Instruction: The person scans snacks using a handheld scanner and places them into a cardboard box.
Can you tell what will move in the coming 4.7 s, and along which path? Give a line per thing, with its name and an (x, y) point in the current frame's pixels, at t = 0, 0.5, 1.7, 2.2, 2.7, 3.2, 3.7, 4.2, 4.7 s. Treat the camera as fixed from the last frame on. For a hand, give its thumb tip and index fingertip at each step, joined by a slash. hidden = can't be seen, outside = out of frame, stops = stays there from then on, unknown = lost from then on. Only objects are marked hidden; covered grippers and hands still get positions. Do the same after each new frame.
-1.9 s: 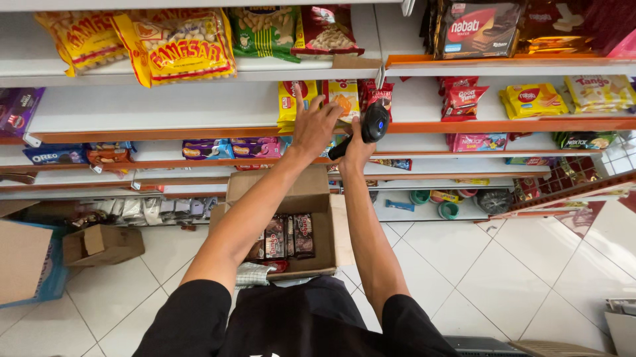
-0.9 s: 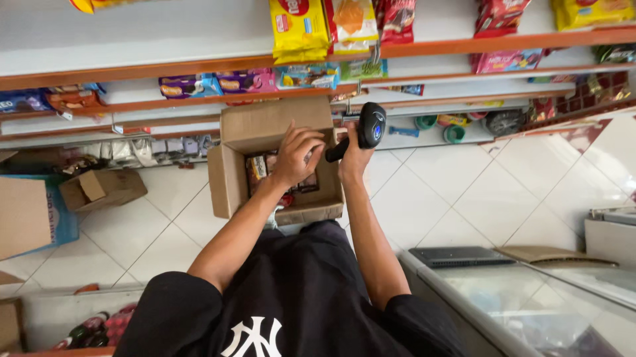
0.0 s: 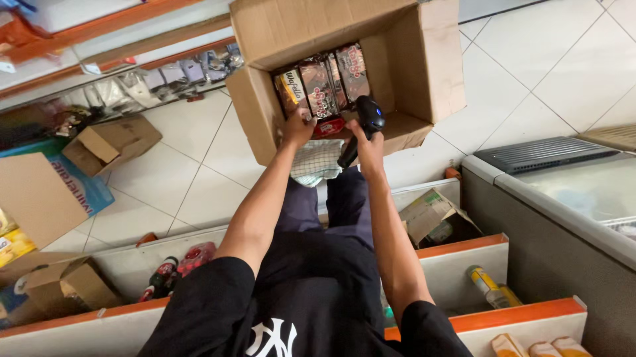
black handheld barcode scanner: (367, 119) (342, 110) (405, 131) (349, 142) (335, 144) (355, 160) (366, 175) (392, 184) (401, 195)
brown Tango wafer pack: (318, 89) (309, 83) (346, 109) (317, 156) (299, 153) (308, 169) (325, 181) (338, 194) (346, 200)
left hand: (315, 120)/(308, 112) (320, 115)/(329, 105) (343, 108)/(335, 94) (311, 147)/(309, 139) (299, 147)/(284, 144) (299, 153)/(298, 143) (335, 175)/(328, 142) (343, 187)/(343, 165) (344, 192)/(346, 158)
right hand: (354, 124)/(352, 122) (334, 124)/(336, 122) (384, 140)/(388, 128) (331, 169)/(339, 148) (320, 163)/(344, 146) (337, 177)/(347, 163) (338, 187)/(344, 178) (356, 191)/(363, 179) (360, 203)/(365, 194)

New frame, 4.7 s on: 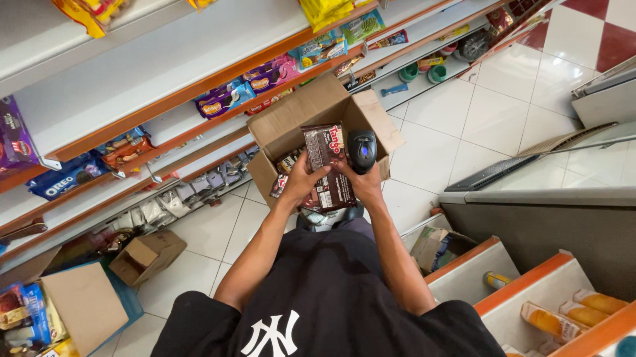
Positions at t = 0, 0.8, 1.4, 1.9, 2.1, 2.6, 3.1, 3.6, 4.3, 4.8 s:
black handheld barcode scanner: (362, 151) (375, 139) (382, 140) (388, 140) (392, 139) (377, 151) (349, 163) (371, 156) (357, 120) (331, 64)
brown Tango wafer pack: (329, 166) (335, 154) (308, 126) (314, 125) (315, 123) (308, 118) (305, 117) (324, 144) (314, 124) (289, 71)
left hand: (328, 168)/(324, 148) (333, 158)/(325, 138) (308, 135)/(292, 124) (326, 142)/(307, 130) (328, 142)/(307, 126) (324, 135)/(306, 123) (323, 136)/(307, 123) (325, 145)/(317, 134) (294, 142)/(283, 125) (303, 118)/(295, 97)
right hand: (339, 164)/(340, 159) (350, 152)/(353, 145) (355, 151)/(362, 147) (359, 148)/(372, 142) (362, 148)/(374, 142) (355, 157)/(358, 155) (329, 174)/(331, 175) (356, 160)/(354, 155) (334, 138)/(339, 123) (317, 72)/(315, 63)

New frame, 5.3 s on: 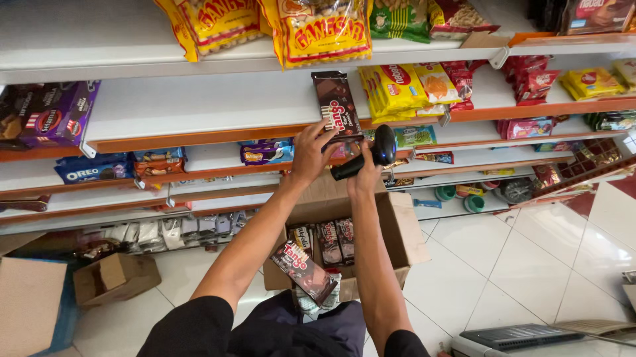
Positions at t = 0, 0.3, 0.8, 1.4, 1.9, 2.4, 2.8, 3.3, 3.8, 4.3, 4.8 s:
black handheld barcode scanner: (381, 148) (378, 144) (363, 189) (331, 260) (348, 252) (365, 245) (376, 251) (383, 252) stops
brown Tango wafer pack: (337, 106) (339, 101) (341, 118) stops
brown Tango wafer pack: (303, 271) (303, 271) (303, 271) (311, 261) (315, 256) (324, 246) (331, 243) (339, 250) (330, 260) (324, 258) (319, 252)
left hand: (340, 146)/(337, 129) (342, 138)/(339, 121) (323, 195)/(321, 184) (304, 258)/(288, 241) (301, 244)/(296, 236) (319, 267)/(321, 267) (322, 277)/(312, 245) (325, 271)/(323, 237) (328, 252)/(329, 227) (326, 252)/(328, 223) (330, 246)/(338, 221)
right hand: (365, 145)/(368, 140) (364, 142)/(367, 136) (346, 192)/(348, 189) (326, 271)/(331, 259) (336, 262)/(338, 259) (357, 244)/(352, 247) (350, 263)/(362, 253) (351, 259)/(368, 251) (354, 253)/(367, 247) stops

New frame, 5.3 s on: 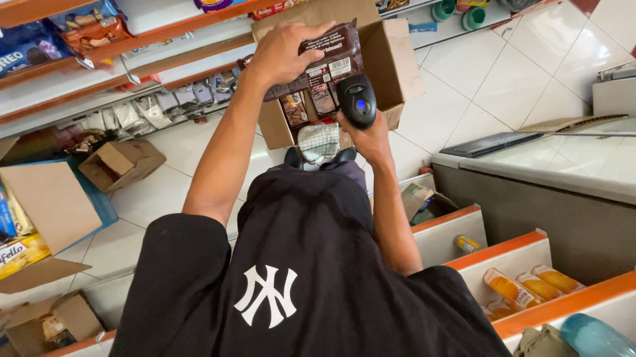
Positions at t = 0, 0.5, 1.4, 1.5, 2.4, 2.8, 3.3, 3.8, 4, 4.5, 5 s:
black handheld barcode scanner: (357, 101) (348, 100) (390, 61) (389, 53) outside outside outside (375, 76) (360, 115) (320, 123) (319, 120)
brown Tango wafer pack: (308, 62) (303, 62) (322, 43) (321, 31) outside outside outside outside hidden hidden hidden
brown and yellow Wafello wafer pack: (294, 108) (294, 108) (294, 108) (294, 108) (294, 108) (294, 108) (294, 108) (294, 108) (294, 108) (294, 108) (305, 73)
left hand: (321, 56)/(334, 23) (317, 58)/(331, 26) (315, 69)/(326, 63) (308, 64)/(324, 53) outside outside outside (322, 72)/(319, 69) (310, 110)/(309, 111) (305, 119)/(299, 116) (301, 119)/(294, 117)
right hand: (339, 116)/(345, 118) (332, 116)/(340, 115) (361, 78)/(368, 59) (357, 72)/(365, 49) outside outside outside (358, 73)/(358, 69) (345, 114)/(351, 116) (333, 131)/(328, 114) (326, 129)/(326, 111)

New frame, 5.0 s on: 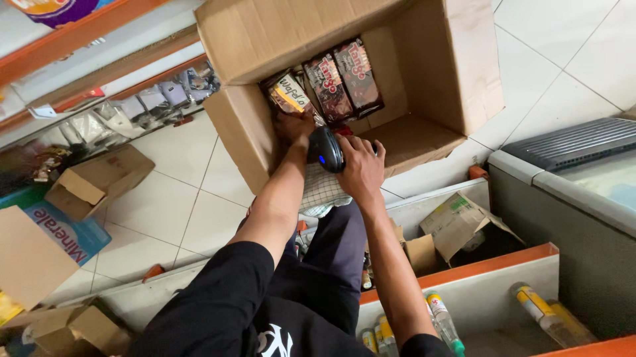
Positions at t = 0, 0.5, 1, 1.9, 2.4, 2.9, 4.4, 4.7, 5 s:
black handheld barcode scanner: (327, 149) (330, 147) (399, 179) (467, 259) (485, 253) (489, 250) (449, 295) (439, 289) (437, 221)
brown and yellow Wafello wafer pack: (292, 99) (307, 90) (326, 145) (361, 269) (268, 213) (266, 238) (314, 283) (308, 235) (279, 157)
left hand: (307, 108)/(297, 105) (311, 106)/(303, 100) (315, 161)/(317, 141) (349, 279)/(360, 243) (313, 255)/(291, 226) (298, 282)/(280, 253) outside (322, 337)/outside (242, 310)/(162, 286)
right hand: (338, 161)/(337, 135) (339, 158)/(340, 131) (366, 187)/(376, 175) (401, 274)/(417, 252) (416, 267)/(431, 244) (404, 256)/(431, 244) (410, 311)/(401, 283) (392, 323)/(397, 263) (365, 264)/(384, 197)

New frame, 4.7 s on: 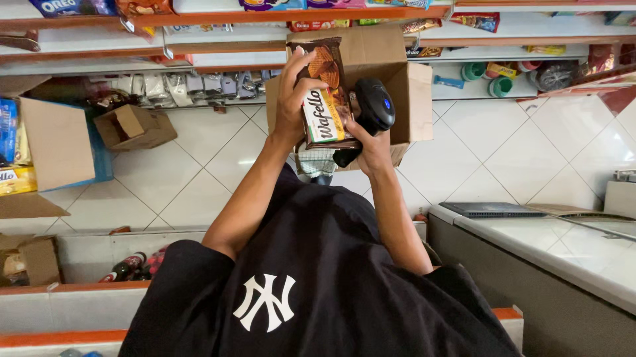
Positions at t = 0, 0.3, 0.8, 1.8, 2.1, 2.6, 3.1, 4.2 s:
black handheld barcode scanner: (372, 109) (376, 72) (360, 10) outside outside outside (368, 124) (332, 133)
brown and yellow Wafello wafer pack: (322, 92) (323, 53) outside outside outside outside outside outside
left hand: (328, 93)/(322, 84) (305, 71)/(288, 45) (319, 54)/(315, 26) outside outside outside (320, 118)/(324, 109) (325, 129)/(323, 122)
right hand: (350, 123)/(358, 101) (348, 87)/(361, 64) (339, 20)/outside outside outside outside (352, 125)/(363, 121) (335, 147)/(340, 125)

